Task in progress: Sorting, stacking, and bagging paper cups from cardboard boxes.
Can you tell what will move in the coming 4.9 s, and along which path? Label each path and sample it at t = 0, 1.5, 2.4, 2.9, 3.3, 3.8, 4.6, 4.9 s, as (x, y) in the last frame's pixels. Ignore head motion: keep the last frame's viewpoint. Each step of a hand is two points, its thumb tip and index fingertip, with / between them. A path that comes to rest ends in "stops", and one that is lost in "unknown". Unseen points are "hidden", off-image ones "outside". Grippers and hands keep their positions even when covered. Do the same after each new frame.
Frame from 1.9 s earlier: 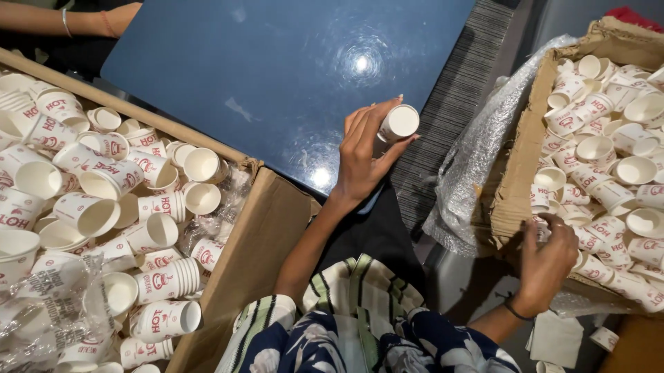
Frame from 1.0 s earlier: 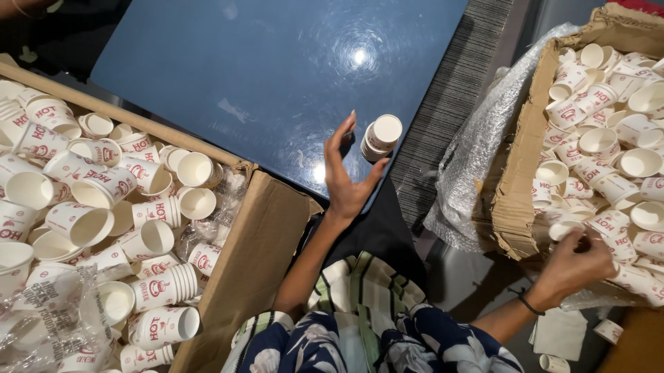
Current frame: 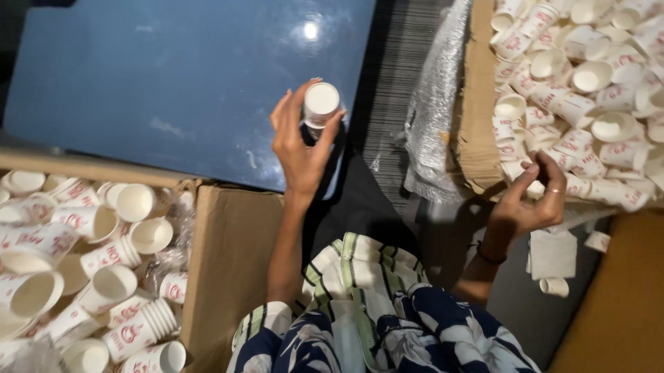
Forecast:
small white paper cup with red print: hidden (354, 176) (323, 108) (328, 110) hidden hidden hidden hidden
small white paper cup with red print: hidden hidden hidden (537, 95) (322, 102) (321, 117) stops
small white paper cup with red print: hidden hidden hidden hidden hidden hidden (586, 116) (530, 98)
left hand: (341, 114)/(313, 86) (361, 179)/(355, 155) (341, 121)/(312, 93) (351, 129)/(324, 103) (344, 136)/(326, 113) (356, 138)/(336, 113) (355, 136)/(336, 111) (345, 134)/(317, 114)
right hand: (534, 169)/(542, 154) (437, 152)/(455, 127) unknown

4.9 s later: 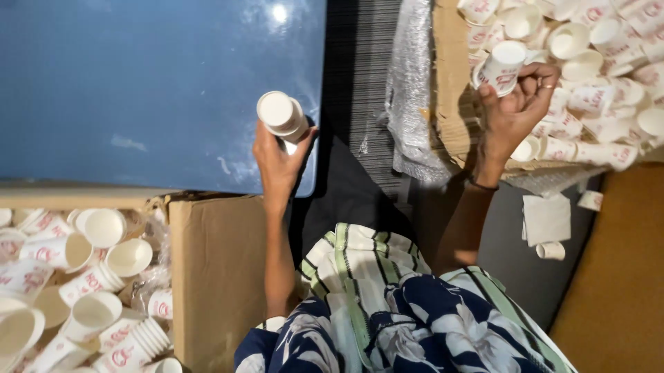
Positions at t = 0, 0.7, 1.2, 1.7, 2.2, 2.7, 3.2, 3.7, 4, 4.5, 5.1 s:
stack of white paper cups: (289, 122) (289, 122) (289, 122) (289, 122) (289, 122) (289, 122) (289, 122) (289, 122) (307, 106) (299, 109) (289, 107)
clear plastic sleeve bag: hidden hidden hidden (225, 294) (340, 178) (364, 171) (372, 70) (313, 84) (307, 90) (294, 100) (296, 118)
small white paper cup with red print: (502, 67) (273, 98) (294, 82) (294, 82) (294, 82) (294, 82) (294, 82) (294, 82) (309, 93) (281, 71) (270, 75)
left hand: (311, 127)/(279, 110) (294, 146)/(248, 114) outside (268, 363)/(243, 368) (317, 181)/(268, 146) (313, 167)/(297, 160) (256, 99)/(259, 107) (277, 117)/(271, 115) (283, 145)/(271, 114) (309, 171)/(300, 160) (317, 194)/(313, 184)
right hand: (480, 83)/(525, 71) (250, 148)/(258, 107) (299, 127)/(313, 94) (337, 148)/(343, 137) (332, 165)/(333, 146) (345, 149)/(342, 145) (354, 96)/(358, 59) (338, 99)/(342, 101) (335, 129)/(332, 95) (318, 163)/(318, 123) (311, 124)/(327, 112)

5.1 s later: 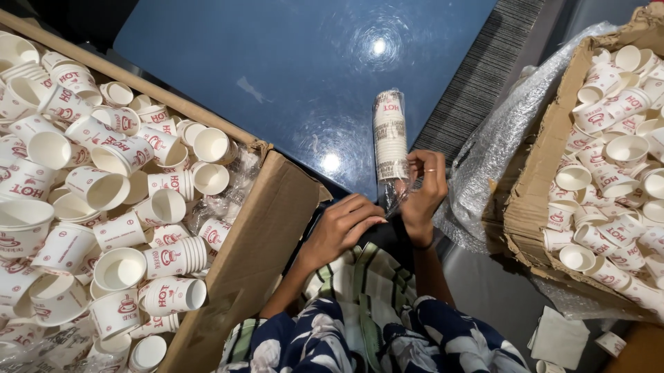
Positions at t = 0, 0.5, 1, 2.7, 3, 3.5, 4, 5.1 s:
stack of white paper cups: (390, 136) (377, 149) (374, 151) hidden hidden hidden hidden hidden
clear plastic sleeve bag: (391, 147) (378, 157) (373, 153) hidden hidden hidden hidden hidden
torn cardboard box of paper cups: (599, 171) (599, 171) (599, 171) (599, 171) (599, 171) (599, 171) (620, 240) (657, 250)
small white paper cup with red print: (389, 105) (369, 120) (372, 118) hidden hidden hidden hidden hidden
left hand: (377, 216)/(378, 207) (382, 191)/(402, 168) (365, 190)/(390, 171) (316, 364)/outside (356, 347)/outside (472, 337)/(493, 332) (518, 260)/(531, 257) (515, 274)/(527, 264)
right hand: (401, 157)/(415, 154) (396, 201)/(405, 181) (379, 200)/(391, 191) unknown

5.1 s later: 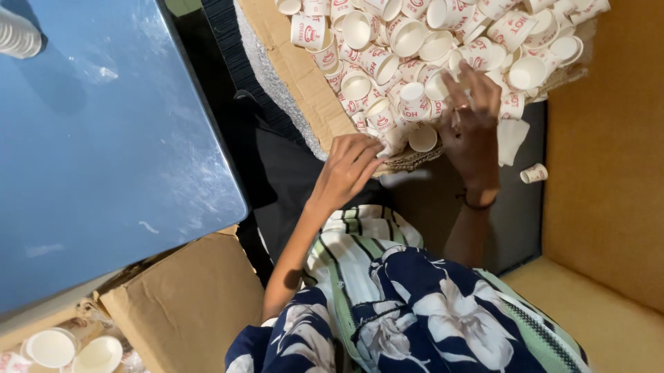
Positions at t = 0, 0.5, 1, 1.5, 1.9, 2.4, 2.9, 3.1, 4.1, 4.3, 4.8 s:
torn cardboard box of paper cups: (425, 57) (396, 78) stops
small white paper cup with red print: (533, 173) (533, 173) (533, 173) (548, 175) (451, 135) (364, 172) hidden hidden hidden hidden hidden
small white paper cup with red print: (390, 143) (390, 143) (362, 143) (379, 160) (355, 155) (353, 167) (329, 162) (331, 161) (332, 173) (329, 170) (342, 167)
small white paper cup with red print: hidden hidden hidden hidden hidden hidden (429, 117) (433, 131) (340, 167) hidden hidden
left hand: (381, 164)/(380, 147) (369, 153)/(372, 144) (377, 147)/(372, 126) (392, 165)/(392, 141) (356, 160)/(359, 144) (346, 169)/(354, 154) (303, 160)/(328, 152) (309, 164)/(327, 152) (328, 175)/(338, 169) (315, 173)/(335, 170) (345, 175)/(343, 159)
right hand: (447, 104)/(444, 73) (433, 91)/(438, 81) (410, 164)/(420, 159) (532, 152)/(543, 159) (454, 149)/(468, 131) (368, 184)/(371, 149) (425, 132)/(433, 113) (411, 142)/(447, 119) (341, 184)/(341, 156) (391, 146)/(382, 128) (389, 145)/(395, 118)

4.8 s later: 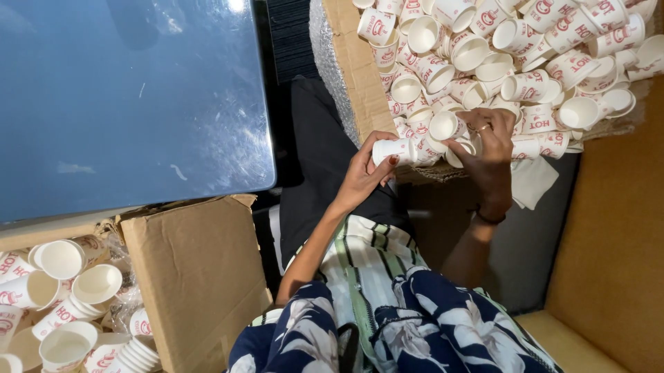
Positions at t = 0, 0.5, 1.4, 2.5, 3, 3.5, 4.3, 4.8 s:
white paper napkin: (532, 181) (532, 181) (532, 181) (519, 173) outside hidden hidden hidden
small white paper cup with red print: (391, 152) (402, 155) (377, 147) (381, 144) (384, 136) (373, 137) (401, 133) (398, 150)
small white paper cup with red print: (448, 126) (437, 144) hidden hidden hidden hidden hidden hidden
small white paper cup with red print: hidden hidden hidden hidden hidden hidden (476, 103) (419, 142)
left hand: (396, 158)/(398, 143) (401, 166)/(405, 136) (366, 141)/(381, 136) (364, 139)/(382, 133) (370, 130)/(388, 127) (349, 127)/(379, 130) (397, 145)/(401, 117) (399, 156)/(408, 135)
right hand: (446, 142)/(463, 114) (435, 155)/(450, 127) (416, 159)/(426, 123) (534, 166)/(538, 172) outside unknown

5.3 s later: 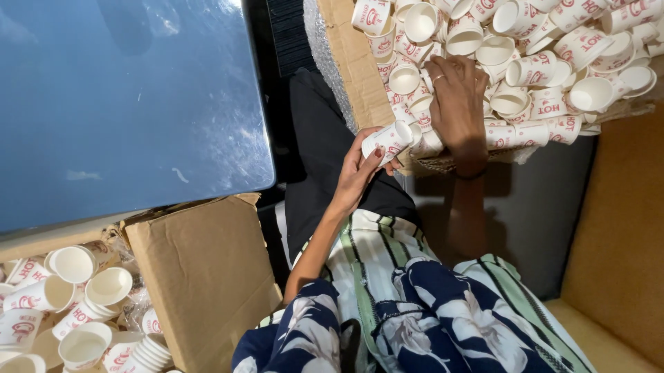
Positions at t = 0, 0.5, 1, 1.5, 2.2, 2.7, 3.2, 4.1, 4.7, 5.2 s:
small white paper cup with red print: (385, 143) (387, 139) (399, 156) (392, 146) (391, 145) (391, 160) (370, 143) (387, 155) stops
small white paper cup with red print: (430, 79) (436, 126) (421, 154) hidden hidden hidden hidden hidden hidden hidden
small white paper cup with red print: hidden hidden hidden hidden (485, 126) (414, 156) hidden hidden hidden hidden
small white paper cup with red print: hidden hidden hidden hidden hidden (543, 125) (561, 116) (430, 148) (408, 146) (412, 147)
small white paper cup with red print: hidden hidden hidden hidden hidden hidden hidden hidden (461, 137) (438, 138)
left hand: (381, 150)/(388, 132) (388, 149)/(388, 125) (399, 168)/(404, 139) (392, 155)/(395, 134) (393, 156)/(394, 133) (395, 170)/(401, 142) (372, 150)/(375, 130) (392, 163)/(397, 140) (384, 162)/(388, 138) (387, 163)/(390, 140)
right hand: (445, 95)/(431, 67) (428, 138)/(435, 106) (418, 172)/(419, 138) (464, 146)/(484, 123) (458, 129)/(481, 113) (402, 179)/(402, 146) (552, 119)/(586, 114) (447, 146)/(435, 134) (446, 145)/(469, 127) (430, 155)/(447, 124)

